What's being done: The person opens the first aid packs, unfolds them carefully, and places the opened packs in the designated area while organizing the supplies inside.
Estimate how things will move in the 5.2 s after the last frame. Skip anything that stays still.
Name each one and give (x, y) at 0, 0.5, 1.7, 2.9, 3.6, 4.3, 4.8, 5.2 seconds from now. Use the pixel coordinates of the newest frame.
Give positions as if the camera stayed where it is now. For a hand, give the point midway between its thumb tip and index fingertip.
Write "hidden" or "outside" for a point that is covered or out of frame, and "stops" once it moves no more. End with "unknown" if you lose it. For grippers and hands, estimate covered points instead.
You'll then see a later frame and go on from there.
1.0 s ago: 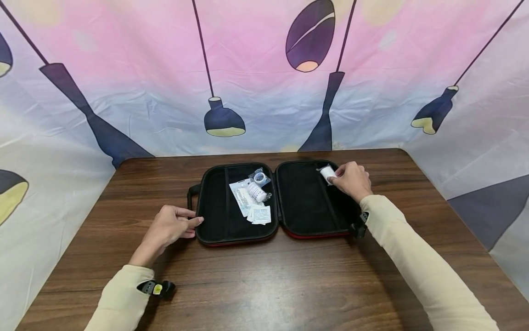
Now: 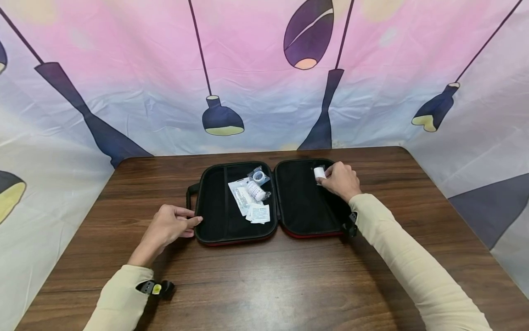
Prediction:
wrapped white gauze roll: (319, 174) (318, 174) (312, 179) hidden (307, 179) stops
wrapped bandage roll with printed label: (256, 191) (256, 191) (256, 191) (256, 191) (255, 191) (257, 191) (261, 179) (287, 182)
right hand: (315, 178) (314, 178) (317, 178) (287, 179) (254, 188) (250, 189) (259, 180) (286, 182)

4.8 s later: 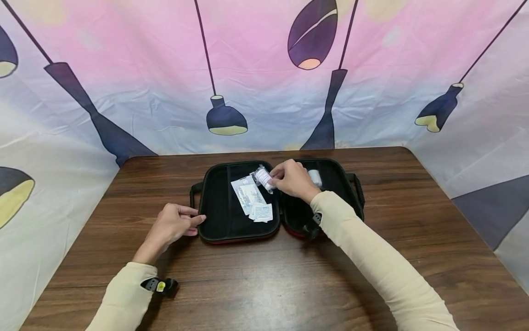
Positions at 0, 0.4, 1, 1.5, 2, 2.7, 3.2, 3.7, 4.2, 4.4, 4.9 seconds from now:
wrapped bandage roll with printed label: (264, 178) (290, 181) (324, 183) (335, 185) (335, 191) (323, 191) (322, 191) stops
right hand: (262, 179) (289, 181) (322, 184) (335, 187) (334, 192) (323, 192) (323, 189) (324, 187) (313, 177) (300, 174) (266, 176)

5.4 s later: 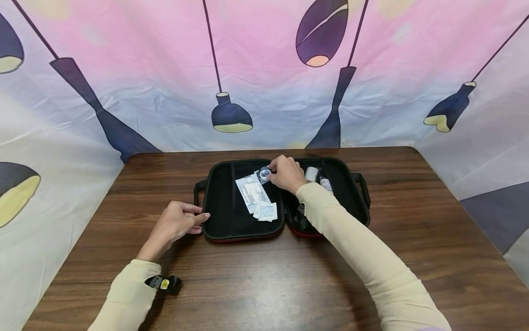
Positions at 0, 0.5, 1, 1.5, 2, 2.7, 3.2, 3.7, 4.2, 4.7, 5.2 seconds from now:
tape roll in clear wrapper: (264, 174) (264, 174) (262, 175) (262, 175) (279, 167) (325, 179) (345, 191) (348, 200) (346, 204) (341, 204) (333, 206)
right hand: (260, 171) (257, 175) (257, 176) (257, 176) (275, 169) (323, 181) (347, 196) (349, 204) (344, 209) (342, 206) (335, 207)

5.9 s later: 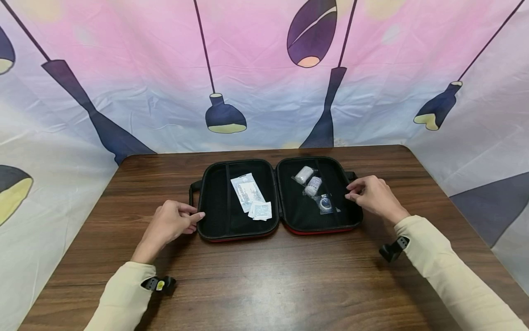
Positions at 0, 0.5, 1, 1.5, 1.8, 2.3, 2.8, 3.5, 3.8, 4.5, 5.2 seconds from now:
long flat white packet: (248, 192) (248, 192) (248, 192) (248, 192) (249, 193) (250, 190) (242, 184) (220, 181) (217, 182) (213, 183) (219, 185)
left hand: (193, 214) (198, 210) (220, 201) (228, 198) (231, 196) (234, 194) (224, 187) (201, 183) (198, 183) (194, 183) (201, 189)
right hand: (341, 194) (347, 195) (350, 198) stops

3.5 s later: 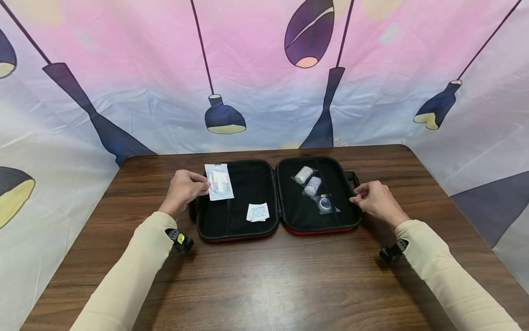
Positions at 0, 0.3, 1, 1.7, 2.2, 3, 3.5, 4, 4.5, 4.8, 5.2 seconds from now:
long flat white packet: (219, 182) (216, 182) (212, 184) (219, 185) (227, 188) (236, 188) stops
left hand: (201, 184) (198, 184) (194, 184) (201, 190) (208, 192) (215, 188) (224, 198) (238, 206) (242, 209) (245, 209) (247, 210)

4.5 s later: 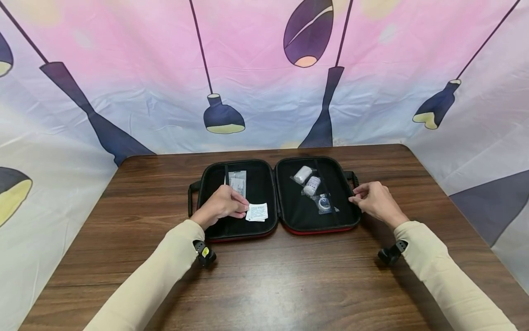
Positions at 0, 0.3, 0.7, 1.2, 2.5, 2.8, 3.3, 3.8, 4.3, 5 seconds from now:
small square white wipe packets: (257, 211) (258, 213) (258, 214) (259, 216) (239, 208) (224, 206) (212, 209) (222, 209) (232, 209) (234, 213)
left hand: (241, 209) (244, 209) (246, 210) (248, 212) (224, 201) (208, 200) (196, 201) (206, 202) (216, 204) (222, 203)

